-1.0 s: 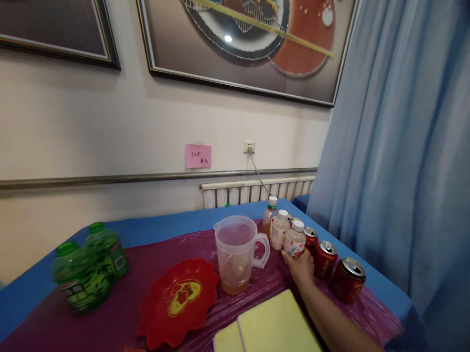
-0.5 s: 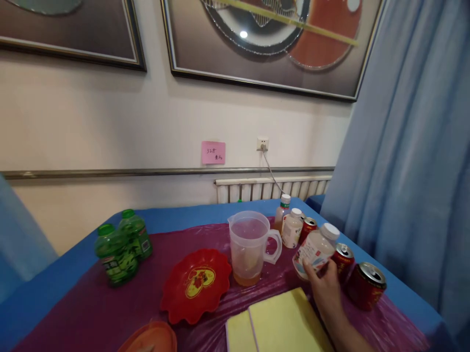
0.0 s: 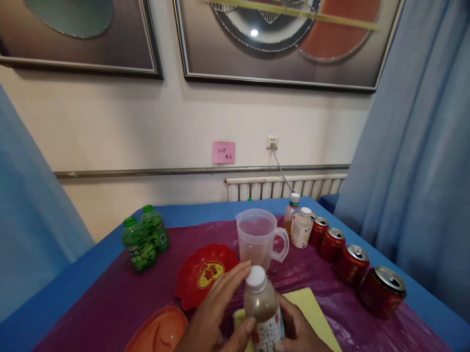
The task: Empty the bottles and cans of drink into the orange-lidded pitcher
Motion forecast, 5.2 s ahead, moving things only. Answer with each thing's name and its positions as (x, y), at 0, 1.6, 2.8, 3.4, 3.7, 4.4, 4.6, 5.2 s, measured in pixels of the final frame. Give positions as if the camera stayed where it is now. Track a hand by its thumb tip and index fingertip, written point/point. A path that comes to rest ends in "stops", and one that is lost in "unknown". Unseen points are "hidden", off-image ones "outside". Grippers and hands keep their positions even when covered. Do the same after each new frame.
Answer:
clear bottle with red and blue fruit label: (263, 313) (278, 302) (280, 215) (261, 212) (264, 210) (232, 290) (230, 302) (236, 294)
white bottle cap: (256, 277) (234, 288) hidden hidden hidden hidden (202, 291) (208, 282)
left hand: (251, 322)/(250, 273) (237, 298)/(228, 267) unknown
right hand: outside/(257, 309) (287, 347)/(274, 293) (302, 214)/(292, 202) (282, 209)/(258, 213) (288, 208)/(265, 209) (237, 316)/(248, 275) (235, 320)/(244, 281) (238, 319)/(250, 281)

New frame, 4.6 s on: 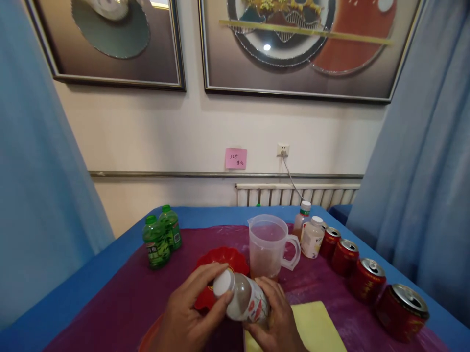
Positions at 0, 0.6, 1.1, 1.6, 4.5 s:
clear bottle with red and blue fruit label: (246, 298) (247, 300) (247, 326) (243, 324) (135, 269)
clear bottle with white and yellow leaf label: (313, 238) (313, 238) (313, 238) (313, 238) (268, 316)
white bottle cap: (223, 284) (220, 285) (233, 300) (236, 288) (126, 247)
white bottle cap: (317, 220) (317, 220) (317, 220) (317, 220) (272, 277)
left hand: (228, 291)/(227, 270) (230, 287)/(228, 266) (246, 300)/(252, 284) (239, 290)/(240, 261) (240, 314)/(247, 274)
right hand: (246, 320)/(256, 283) (250, 320)/(262, 283) outside/(245, 304) outside/(240, 312) outside/(260, 308)

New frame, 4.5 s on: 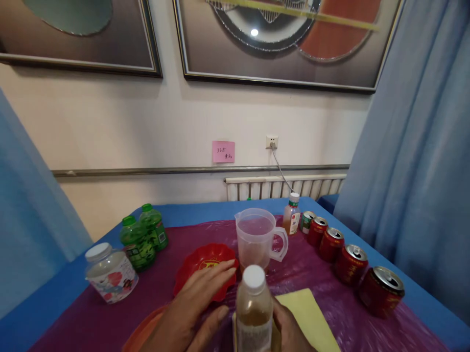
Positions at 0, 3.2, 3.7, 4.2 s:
clear bottle with white and yellow leaf label: (254, 315) (269, 209) (266, 210) (227, 282)
right hand: outside/(247, 306) (292, 201)/(269, 200) (289, 203)/(272, 197) (243, 297)/(250, 261)

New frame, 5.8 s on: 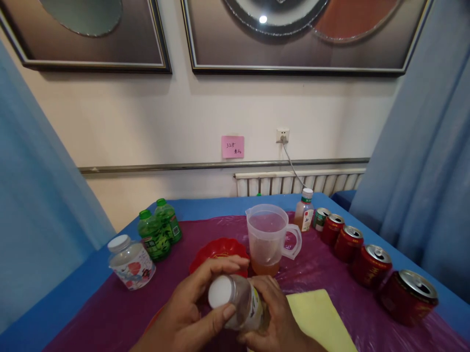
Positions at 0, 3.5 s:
clear bottle with white and yellow leaf label: (242, 303) (110, 288)
clear tea bottle with green neck band: (304, 211) (303, 308)
white bottle cap: (221, 292) (93, 264)
white bottle cap: (307, 193) (297, 262)
right hand: (237, 337)/(245, 287) outside/(284, 294)

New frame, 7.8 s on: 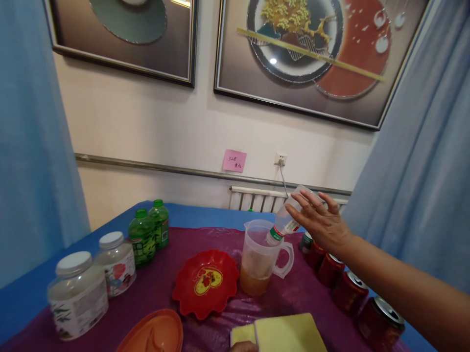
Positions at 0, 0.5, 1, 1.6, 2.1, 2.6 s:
clear tea bottle with green neck band: (292, 213) (295, 216) (260, 295) (261, 299) (263, 303) (268, 307)
white bottle cap: hidden hidden (218, 296) (242, 284) (249, 289) (256, 275)
right hand: (302, 214)/(288, 209) (308, 226)/(308, 210) (261, 320)/(266, 284) (261, 321)/(268, 285) (256, 327)/(266, 289) (256, 351)/(256, 298)

